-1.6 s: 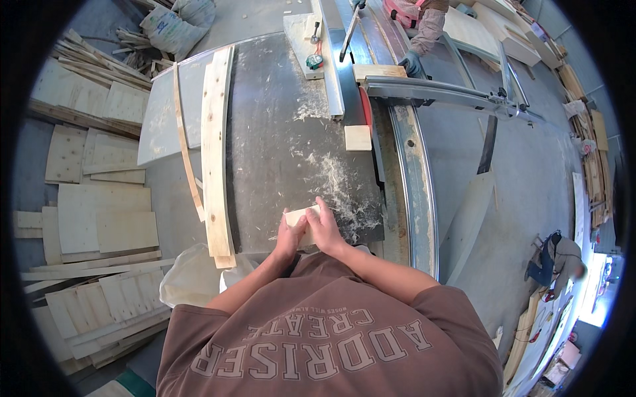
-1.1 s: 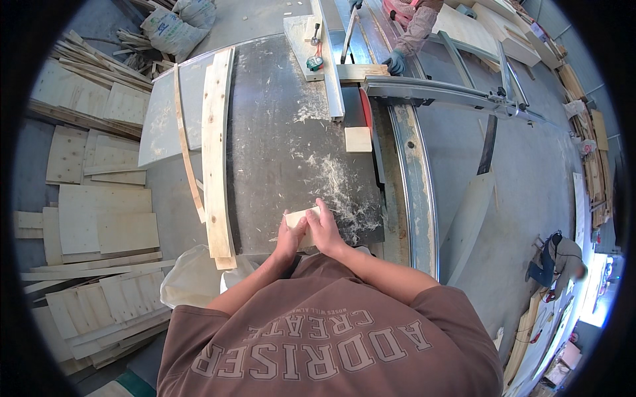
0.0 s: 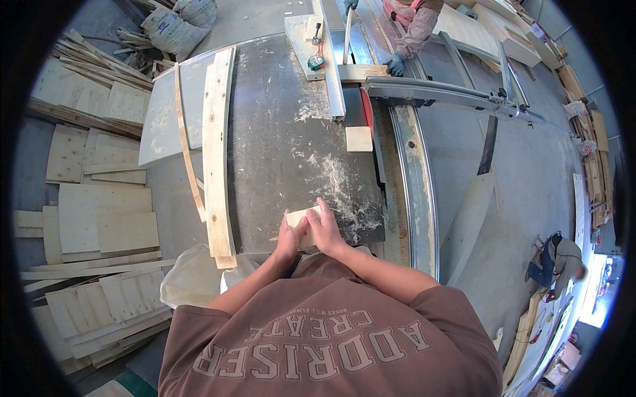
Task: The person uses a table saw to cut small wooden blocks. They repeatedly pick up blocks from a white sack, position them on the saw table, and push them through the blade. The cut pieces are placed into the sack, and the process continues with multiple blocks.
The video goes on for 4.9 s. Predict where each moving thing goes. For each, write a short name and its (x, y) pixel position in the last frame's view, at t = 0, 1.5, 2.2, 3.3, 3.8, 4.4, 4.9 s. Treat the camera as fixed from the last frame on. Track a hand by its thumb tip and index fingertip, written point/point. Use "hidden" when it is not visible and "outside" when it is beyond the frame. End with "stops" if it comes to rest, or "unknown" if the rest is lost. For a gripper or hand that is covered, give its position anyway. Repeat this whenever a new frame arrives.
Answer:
small stack of square wooden blocks: (302, 219) (302, 220) (302, 220) (309, 231) (315, 233) hidden hidden
bunch of cut wooden squares: (359, 139) (359, 139) (359, 139) (362, 151) (314, 190) (309, 228) (308, 241)
left hand: (302, 217)/(291, 209) (304, 216)/(291, 209) (302, 217)/(290, 210) (295, 219)/(288, 215) (281, 213)/(285, 213) (297, 214)/(288, 212) (298, 232)/(294, 214)
right hand: (310, 211)/(319, 200) (310, 211)/(319, 199) (309, 211)/(319, 199) (353, 164)/(380, 154) (329, 215)/(335, 169) (309, 212)/(323, 189) (323, 223)/(312, 212)

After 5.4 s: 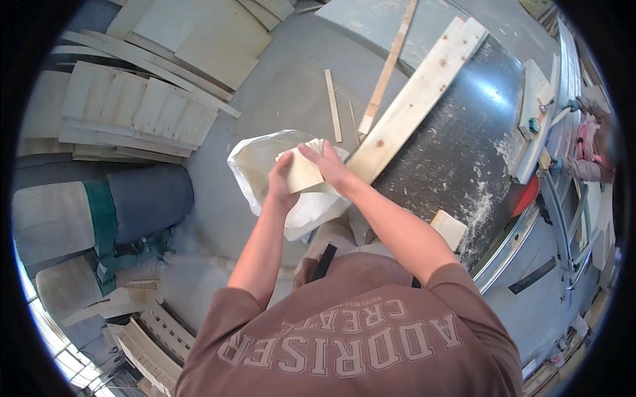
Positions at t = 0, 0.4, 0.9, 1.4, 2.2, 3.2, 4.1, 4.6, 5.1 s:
small stack of square wooden blocks: (448, 229) (448, 229) (448, 229) (448, 229) (448, 229) (445, 229) (452, 230) (455, 235) (459, 240)
bunch of cut wooden squares: (304, 167) (279, 178) (279, 178) hidden hidden hidden hidden hidden hidden
white woven sack: (278, 187) (284, 197) (274, 187) (259, 211) (286, 211) (311, 190) stops
stack of long wooden planks: (417, 97) (417, 97) (417, 97) (417, 97) (417, 97) (417, 97) (417, 97) (418, 90) (447, 103)
small cut wooden block stack: hidden hidden hidden hidden hidden (513, 199) (498, 195) (448, 229) (460, 230)
left hand: (287, 153)/(299, 151) (248, 193)/(242, 206) (247, 208)/(225, 210) (239, 250)/(210, 244) (245, 156)/(242, 154) (424, 236)/(415, 222) (435, 220)/(421, 206) (368, 174)/(351, 153) (392, 215)/(365, 188)
right hand: (300, 147)/(314, 147) (286, 211)/(312, 208) (309, 198)/(327, 196) (296, 201)/(298, 207) (347, 235)/(355, 235) (460, 224)/(462, 235) (497, 202)/(506, 186) (439, 246)/(455, 222) (398, 157)/(394, 157)

